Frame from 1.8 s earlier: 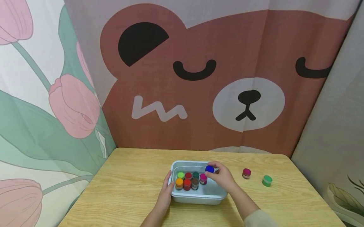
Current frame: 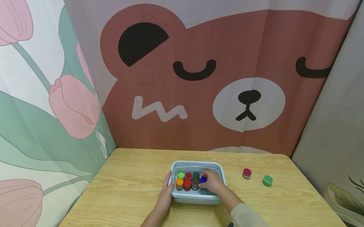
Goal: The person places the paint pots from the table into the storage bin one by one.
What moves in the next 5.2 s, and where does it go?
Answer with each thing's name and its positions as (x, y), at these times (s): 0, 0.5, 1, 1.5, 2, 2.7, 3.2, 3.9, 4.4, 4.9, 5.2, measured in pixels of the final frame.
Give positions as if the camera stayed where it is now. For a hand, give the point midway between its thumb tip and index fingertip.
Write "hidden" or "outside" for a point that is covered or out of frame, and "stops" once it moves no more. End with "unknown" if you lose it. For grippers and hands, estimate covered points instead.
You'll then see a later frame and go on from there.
green-lidded paint pot: (267, 181) (267, 181) (267, 181) (267, 181) (267, 181) (267, 181) (268, 180) (266, 181) (259, 176) (243, 168) (234, 167)
right hand: (202, 182) (202, 181) (208, 172) (232, 164) (253, 165) (268, 173) (270, 176) (267, 177) (259, 173) (243, 166) (233, 165)

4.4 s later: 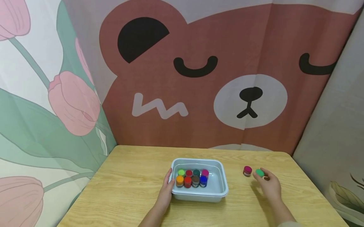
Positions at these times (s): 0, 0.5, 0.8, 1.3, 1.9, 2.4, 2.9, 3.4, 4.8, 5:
green-lidded paint pot: (259, 173) (244, 166) (235, 165) (216, 167) (198, 176) (194, 181) (193, 183) (193, 187) stops
right hand: (260, 171) (244, 163) (233, 162) (215, 166) (197, 177) (192, 182) (191, 184) (192, 186) (221, 163) (230, 161)

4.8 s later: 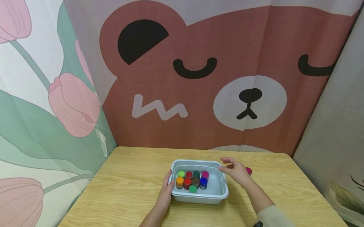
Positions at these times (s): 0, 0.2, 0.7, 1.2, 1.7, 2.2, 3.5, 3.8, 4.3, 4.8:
magenta-lidded paint pot: (249, 172) (249, 172) (249, 172) (249, 172) (248, 171) (246, 172) (236, 164) (229, 162) (214, 166) (204, 174)
right hand: (221, 164) (230, 162) (244, 164) (250, 169) (250, 170) (248, 171) (237, 163) (229, 161) (214, 166) (203, 174)

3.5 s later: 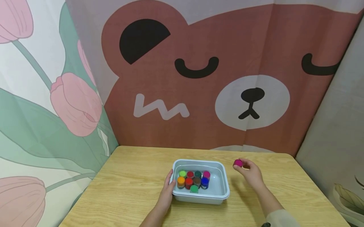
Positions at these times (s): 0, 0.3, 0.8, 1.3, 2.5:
magenta-lidded paint pot: (238, 164) (230, 163) (216, 166) (205, 174) (202, 185)
right hand: (239, 163) (231, 161) (215, 166) (204, 174) (201, 187)

